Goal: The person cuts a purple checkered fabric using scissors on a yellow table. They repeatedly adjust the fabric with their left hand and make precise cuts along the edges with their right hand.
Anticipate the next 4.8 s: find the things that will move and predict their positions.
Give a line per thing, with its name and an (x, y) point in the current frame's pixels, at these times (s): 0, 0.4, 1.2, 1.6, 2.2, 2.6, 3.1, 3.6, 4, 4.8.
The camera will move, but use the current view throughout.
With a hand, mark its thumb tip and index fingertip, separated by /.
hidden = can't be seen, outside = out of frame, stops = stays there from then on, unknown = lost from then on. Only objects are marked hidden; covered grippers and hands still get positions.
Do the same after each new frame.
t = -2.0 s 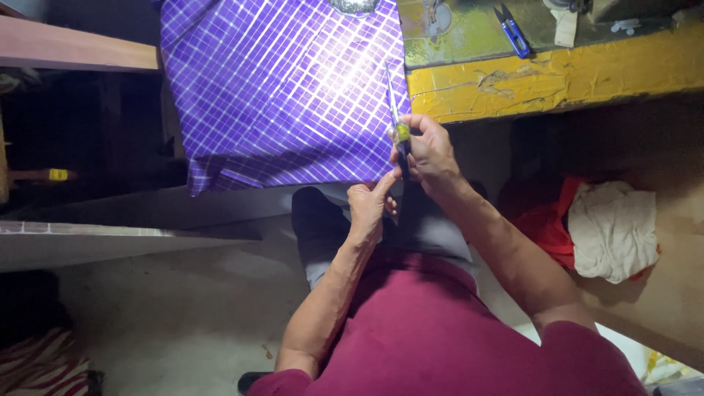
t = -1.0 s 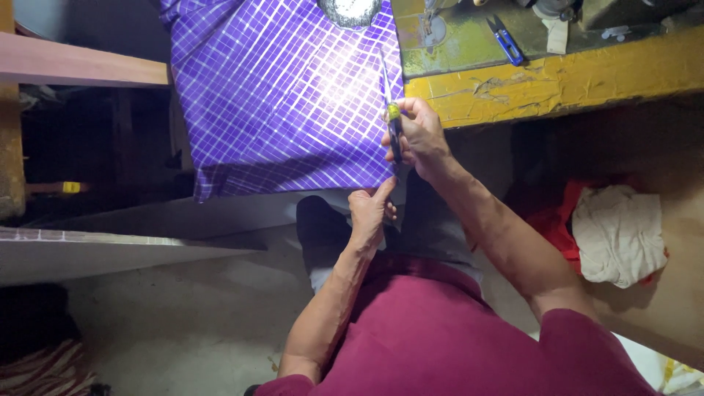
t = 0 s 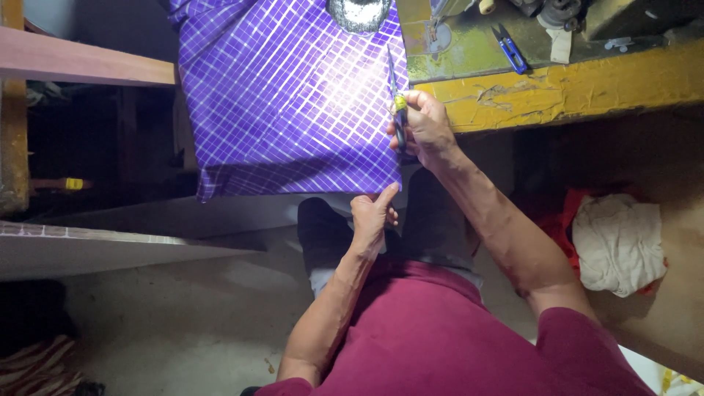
purple checkered fabric: (295, 96) (294, 94) (293, 90) (293, 90) (293, 88) (293, 84) (292, 79) stops
large scissors with yellow and black handles: (397, 100) (396, 89) (398, 75) (393, 67) (393, 59) (392, 54) (391, 46) (389, 42) (388, 37) (390, 37)
left hand: (398, 186)/(394, 202) (398, 187)/(393, 203) (397, 187)/(393, 203) (396, 184)/(393, 204) (395, 186)/(391, 207) (393, 187)/(391, 207) (392, 188)/(390, 207) (392, 188)/(389, 206) (392, 188)/(390, 206) (401, 119)/(404, 114)
right hand: (390, 102)/(395, 99) (392, 93)/(393, 89) (395, 83)/(395, 77) (397, 72)/(391, 67) (397, 66)/(391, 59) (402, 51)/(392, 49) (392, 44)/(389, 42) (392, 40)/(386, 35) (388, 31)/(384, 30) (386, 23)/(384, 19)

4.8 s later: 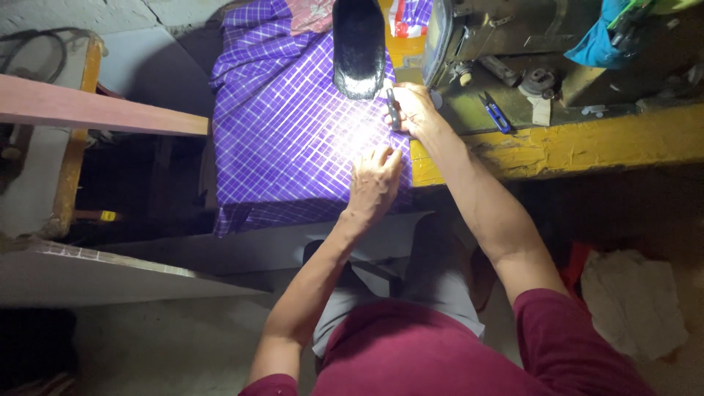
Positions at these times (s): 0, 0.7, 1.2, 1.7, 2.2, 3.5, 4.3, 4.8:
purple checkered fabric: (307, 128) (303, 125) (300, 125) (300, 136) (304, 135) (298, 148) stops
large scissors with yellow and black handles: (392, 99) (415, 112) (457, 239) (447, 253) (458, 267) (403, 225) (399, 214) (401, 216)
left hand: (397, 166)/(400, 162) (399, 150)/(393, 159) (377, 81)/(370, 85) (368, 124)/(358, 105) (310, 97)/(298, 98) (382, 200)/(379, 171) unknown
right hand: (387, 89)/(387, 85) (422, 125)/(419, 109) (457, 268)/(461, 237) (445, 279)/(449, 249) (456, 294)/(458, 264) (404, 238)/(405, 223) (397, 231)/(403, 213) (399, 230)/(403, 215)

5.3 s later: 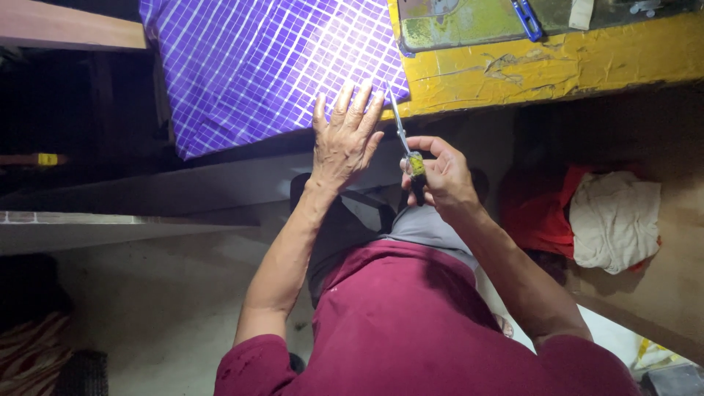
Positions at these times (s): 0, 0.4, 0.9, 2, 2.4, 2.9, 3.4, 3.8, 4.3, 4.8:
large scissors with yellow and black handles: (407, 145) (400, 128) (397, 125) (397, 124) (395, 119) (392, 116) (391, 105) stops
left hand: (385, 132)/(384, 96) (384, 132)/(383, 96) (392, 149)/(385, 111) (360, 58)/(344, 18) (363, 66)/(347, 25) (367, 78)/(351, 37) (368, 84)/(352, 42) (370, 89)/(353, 47) (371, 94)/(355, 52) (362, 90)/(347, 60)
right hand: (402, 161)/(407, 144) (395, 143)/(401, 127) (395, 142)/(400, 126) (392, 142)/(398, 130) (392, 141)/(396, 127) (393, 134)/(391, 121) (390, 119)/(390, 111) (387, 118)/(389, 112) (386, 119)/(389, 111) (384, 113)/(390, 104)

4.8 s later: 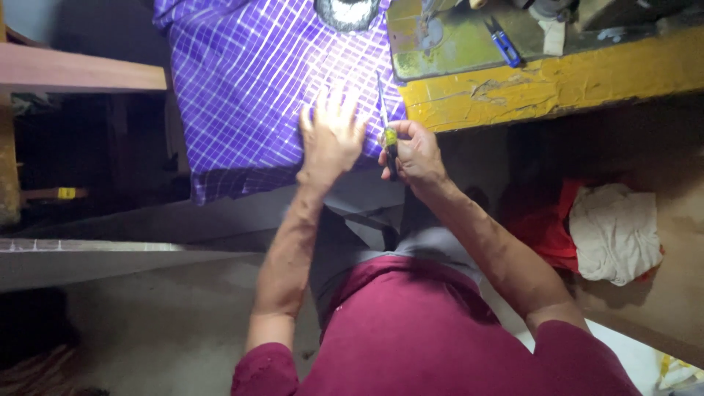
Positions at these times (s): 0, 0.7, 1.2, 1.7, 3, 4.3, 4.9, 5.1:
large scissors with yellow and black handles: (386, 125) (404, 161) (406, 168) (405, 160) (397, 136) (391, 100) (388, 91) (387, 85)
left hand: (361, 116)/(347, 89) (317, 110)/(302, 78) (358, 44)/(380, 22) (371, 44)/(371, 19) (368, 45)/(367, 40) (362, 41)/(363, 40) (361, 41)/(359, 27) (362, 40)/(359, 32)
right hand: (382, 135)/(387, 126) (399, 178)/(405, 165) (404, 184)/(406, 169) (410, 171)/(404, 160) (397, 148)/(395, 141) (392, 101)/(392, 110) (395, 101)/(386, 100) (391, 96)/(386, 94)

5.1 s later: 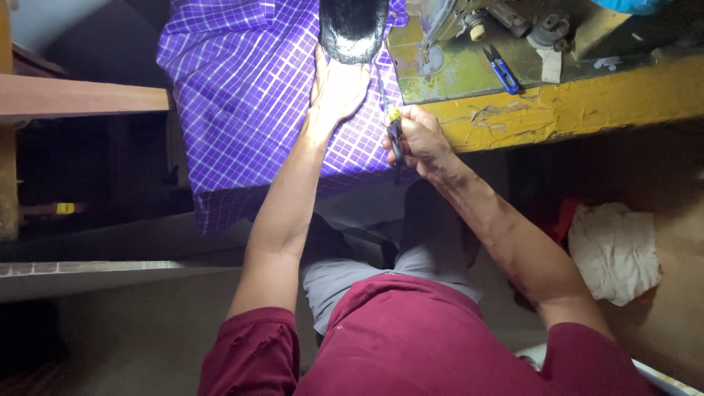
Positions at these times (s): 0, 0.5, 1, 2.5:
purple checkered fabric: (283, 112) (284, 110) (286, 106) (290, 95)
large scissors with yellow and black handles: (389, 111) (388, 107) (389, 99) (388, 81)
left hand: (364, 66)/(362, 57) (363, 64)/(362, 73) (366, 64)/(358, 47) (374, 63)/(362, 45)
right hand: (393, 121)/(388, 119) (390, 109)/(388, 111) (391, 99)/(390, 99) (387, 81)/(382, 75)

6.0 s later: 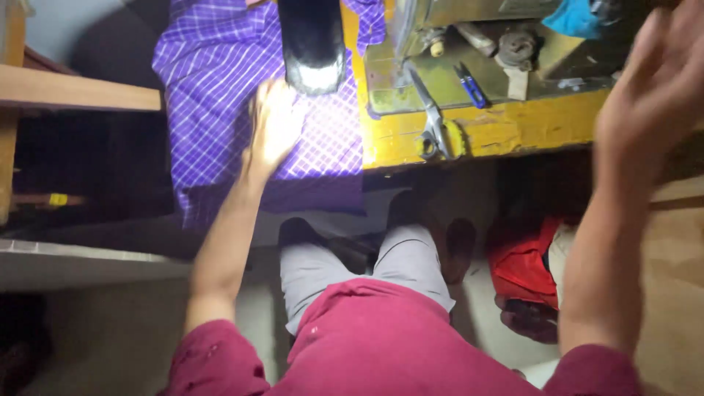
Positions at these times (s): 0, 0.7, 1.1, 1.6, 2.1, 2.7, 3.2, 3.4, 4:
purple checkered fabric: (264, 113) (268, 122) (270, 114) (276, 107) (274, 114) (285, 127) (293, 128) stops
large scissors with yellow and black handles: (435, 117) (435, 117) (435, 117) (430, 108) (451, 144) (420, 236) (388, 250) (387, 247) (385, 238)
left hand: (304, 100)/(298, 90) (309, 77)/(290, 43) (330, 142)/(305, 106) (357, 128)/(334, 93) (333, 179)/(324, 195) (343, 186)/(358, 186) (365, 183)/(368, 184) stops

